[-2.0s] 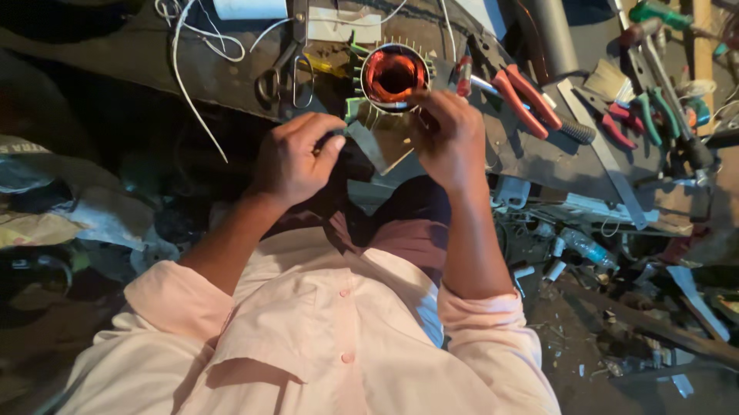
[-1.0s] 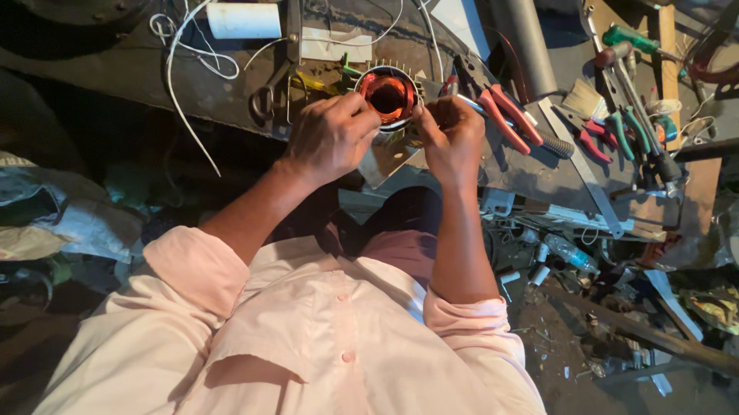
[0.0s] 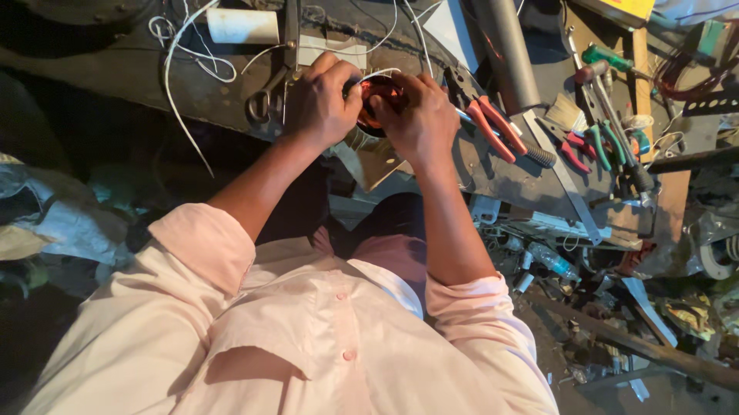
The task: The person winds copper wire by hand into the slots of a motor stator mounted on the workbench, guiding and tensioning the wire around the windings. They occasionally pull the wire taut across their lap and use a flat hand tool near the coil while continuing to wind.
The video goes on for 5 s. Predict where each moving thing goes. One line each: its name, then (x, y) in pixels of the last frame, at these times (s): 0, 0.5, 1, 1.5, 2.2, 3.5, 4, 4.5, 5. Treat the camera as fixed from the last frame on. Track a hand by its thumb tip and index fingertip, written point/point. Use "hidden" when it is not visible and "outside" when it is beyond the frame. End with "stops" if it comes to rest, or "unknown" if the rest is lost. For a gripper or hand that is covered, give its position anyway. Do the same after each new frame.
thin copper wire strand: hidden hidden hidden (376, 40) (432, 111) (497, 65) (489, 60) (514, 66) (501, 86)
left hand: (360, 88)/(356, 78) (349, 79)/(346, 72) (341, 66)/(338, 42) (339, 66)/(333, 45) (359, 41)/(357, 20) (479, 83)/(481, 43) (493, 66)/(494, 46) (472, 41)/(468, 34) (482, 83)/(471, 73)
right hand: (375, 101)/(390, 78) (352, 85)/(365, 76) (354, 90)/(357, 82) (352, 101)/(363, 56) (455, 140)/(453, 121) (507, 70)/(514, 58) (507, 72)/(511, 61) (525, 66)/(533, 69) (513, 88)/(517, 82)

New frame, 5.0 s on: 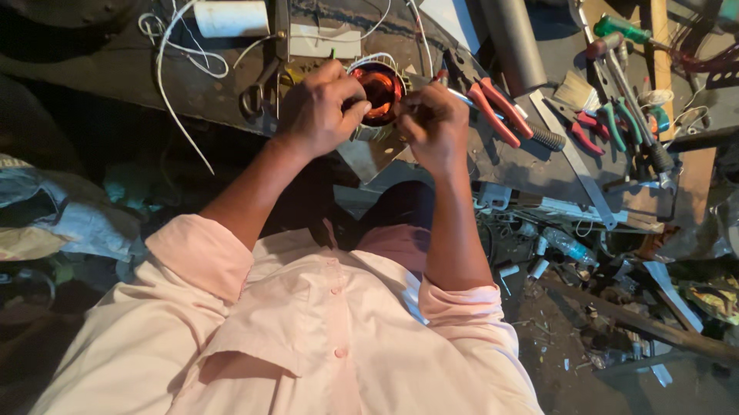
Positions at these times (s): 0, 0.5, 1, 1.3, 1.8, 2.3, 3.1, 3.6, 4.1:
thin copper wire strand: hidden hidden (347, 75) (349, 91) (269, 69) (227, 94) (287, 81) (321, 73) (321, 73)
thin copper wire strand: (401, 106) (451, 103) (496, 127) (498, 133) (504, 139) (469, 112) (442, 154) (489, 84) (489, 84)
left hand: (369, 109)/(357, 98) (382, 100)/(370, 87) (364, 66)/(357, 68) (362, 82)/(360, 83) (199, 64)/(197, 68) (149, 86)/(158, 100) (353, 46)/(343, 28) outside outside
right hand: (404, 112)/(406, 106) (482, 107)/(484, 115) (558, 121)/(554, 131) (575, 119)/(570, 125) (581, 130)/(579, 136) (527, 142)/(527, 149) (409, 140)/(411, 144) (469, 131)/(470, 134) (490, 115)/(492, 119)

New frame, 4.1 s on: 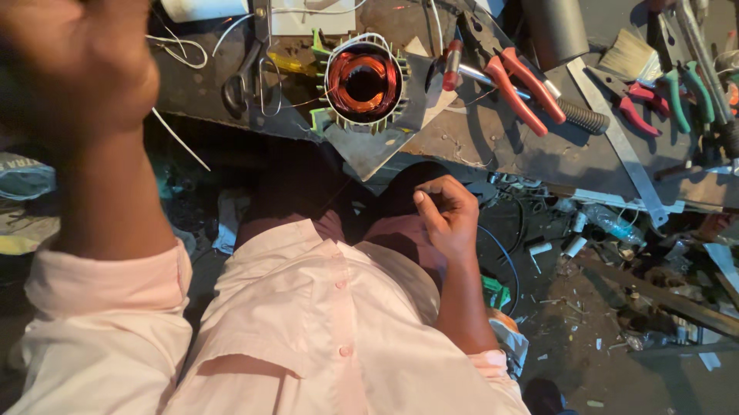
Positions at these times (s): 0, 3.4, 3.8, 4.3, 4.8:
thin copper wire strand: (473, 101) (456, 46) (422, 134) (466, 98) (466, 112)
left hand: (140, 2)/(117, 3) outside outside outside outside
right hand: (417, 192)/(419, 195) outside outside (470, 22)/(476, 24) (438, 36)/(444, 35)

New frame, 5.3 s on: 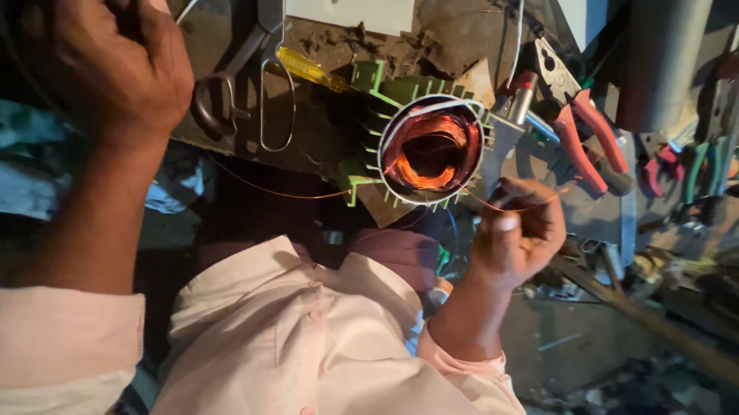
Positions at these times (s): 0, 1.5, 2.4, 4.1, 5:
thin copper wire strand: (514, 207) (441, 386) outside hidden hidden
right hand: (508, 215)/(514, 187) (444, 409)/(462, 406) outside outside outside

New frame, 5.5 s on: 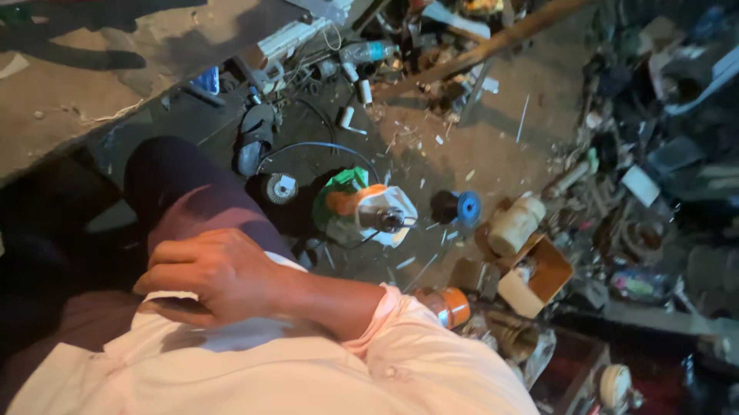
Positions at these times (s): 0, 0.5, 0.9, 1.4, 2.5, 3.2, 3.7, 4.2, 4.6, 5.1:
large metal scissors: hidden hidden outside (51, 299) (9, 268) outside outside outside outside outside
right hand: (145, 310)/(137, 294) (62, 393)/(57, 369) outside (87, 371)/(71, 363) (33, 371)/(45, 348) outside outside outside outside outside

